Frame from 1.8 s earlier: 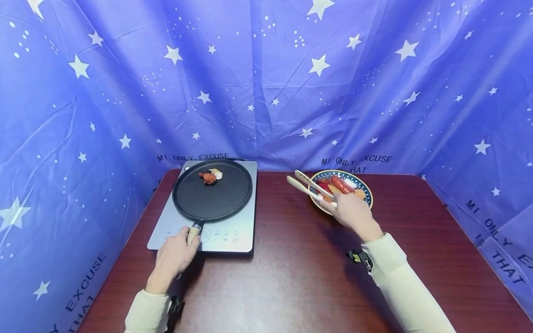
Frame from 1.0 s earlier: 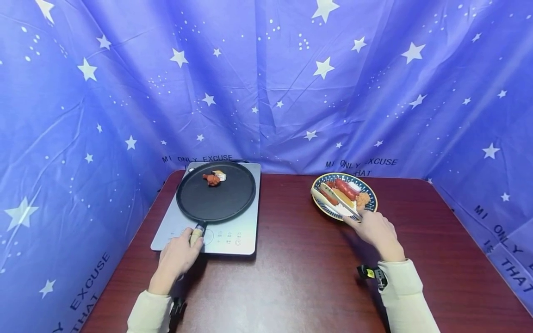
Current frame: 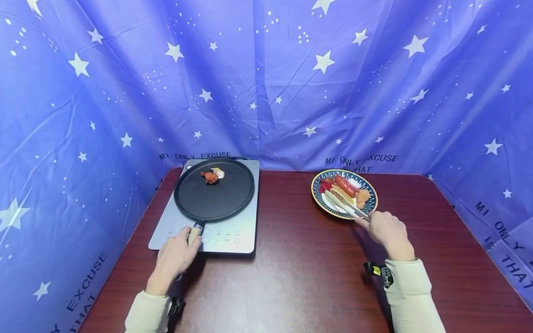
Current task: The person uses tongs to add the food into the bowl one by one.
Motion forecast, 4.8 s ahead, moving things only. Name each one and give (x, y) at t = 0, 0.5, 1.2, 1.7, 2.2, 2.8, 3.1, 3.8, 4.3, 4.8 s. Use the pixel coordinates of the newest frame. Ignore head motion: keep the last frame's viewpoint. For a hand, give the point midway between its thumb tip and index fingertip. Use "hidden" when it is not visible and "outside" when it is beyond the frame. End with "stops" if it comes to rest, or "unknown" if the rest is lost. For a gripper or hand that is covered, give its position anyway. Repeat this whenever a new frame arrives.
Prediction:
cream-tipped metal tongs: (349, 206) (349, 206) (350, 204) (351, 203) (350, 201) (347, 200) (344, 197) (328, 194) (301, 190) (276, 196)
orange-brown chicken wing: (333, 195) (333, 195) (335, 192) (334, 188) (332, 186) (327, 181) (324, 180) (306, 175) (279, 174) (251, 181)
right hand: (371, 225) (371, 226) (372, 223) (373, 222) (373, 222) (370, 220) (367, 217) (353, 212) (327, 208) (302, 211)

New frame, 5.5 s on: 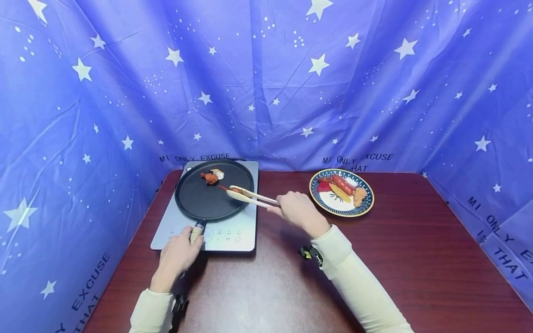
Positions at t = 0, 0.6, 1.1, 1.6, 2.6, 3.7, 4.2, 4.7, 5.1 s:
cream-tipped metal tongs: (257, 199) (255, 192) (255, 190) (254, 187) (251, 183) (245, 179) stops
orange-brown chicken wing: (233, 190) (236, 185) (238, 182) (237, 179) (236, 173) (233, 170) stops
right hand: (282, 211) (277, 205) (277, 203) (275, 199) (268, 193) (262, 190) (259, 188) stops

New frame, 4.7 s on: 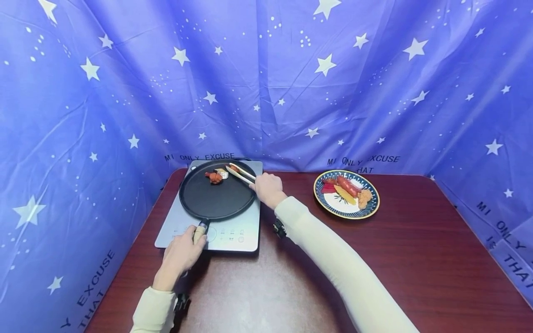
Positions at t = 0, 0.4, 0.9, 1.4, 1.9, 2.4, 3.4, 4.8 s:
cream-tipped metal tongs: (246, 178) (247, 176) (247, 175) (247, 174) (261, 172) (288, 178) (340, 190) (357, 202)
right hand: (262, 187) (262, 186) (263, 185) (265, 185) (279, 184) (308, 190) (359, 205) (380, 222)

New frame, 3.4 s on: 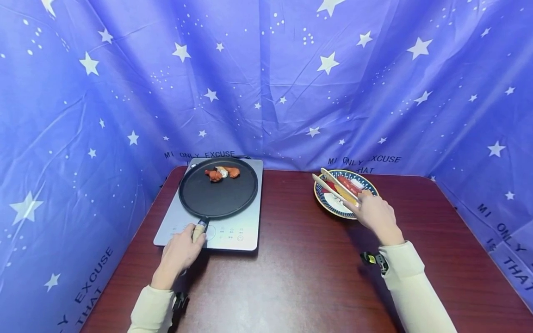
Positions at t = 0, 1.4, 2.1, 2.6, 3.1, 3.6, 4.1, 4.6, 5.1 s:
cream-tipped metal tongs: (341, 190) (358, 203) (359, 204) (360, 205) (359, 202) (358, 201) (357, 200) (348, 196) (326, 194)
flat yellow food slice: (345, 194) (345, 194) (345, 192) (347, 192) (343, 189) (339, 187) (338, 186) (326, 178) (303, 178)
right hand: (360, 205) (380, 223) (380, 223) (382, 223) (382, 221) (380, 220) (380, 219) (372, 213) (352, 210)

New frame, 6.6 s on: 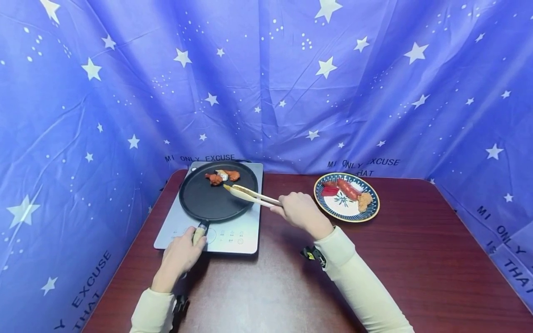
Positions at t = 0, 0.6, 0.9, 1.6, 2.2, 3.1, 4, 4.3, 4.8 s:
cream-tipped metal tongs: (259, 198) (248, 204) (245, 204) (237, 200) (233, 194) (228, 190) (225, 188) stops
flat yellow food slice: (236, 190) (226, 196) (223, 196) (217, 192) (216, 187) (213, 184) stops
right hand: (285, 211) (273, 214) (267, 214) (258, 211) (254, 205) (247, 201) (244, 199) (242, 198) (238, 199)

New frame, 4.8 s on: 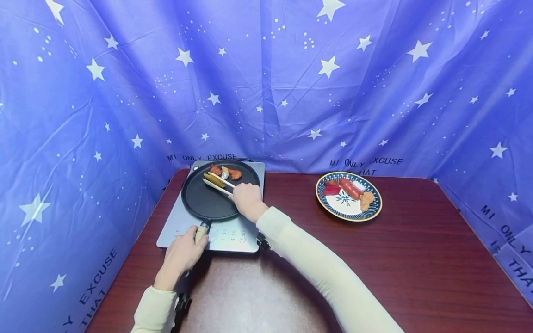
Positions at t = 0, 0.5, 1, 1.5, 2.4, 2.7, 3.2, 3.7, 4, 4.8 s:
cream-tipped metal tongs: (224, 186) (223, 187) (230, 181) (269, 178) (332, 189) (343, 191) (351, 196) (353, 200) (351, 207) (361, 209)
dark red meat slice: (332, 190) (332, 190) (332, 190) (332, 190) (332, 190) (332, 190) (332, 190) (334, 192) (334, 194) (342, 195)
right hand: (240, 198) (239, 201) (251, 193) (290, 192) (359, 198) (369, 199) (379, 205) (382, 212) (380, 219) (384, 230)

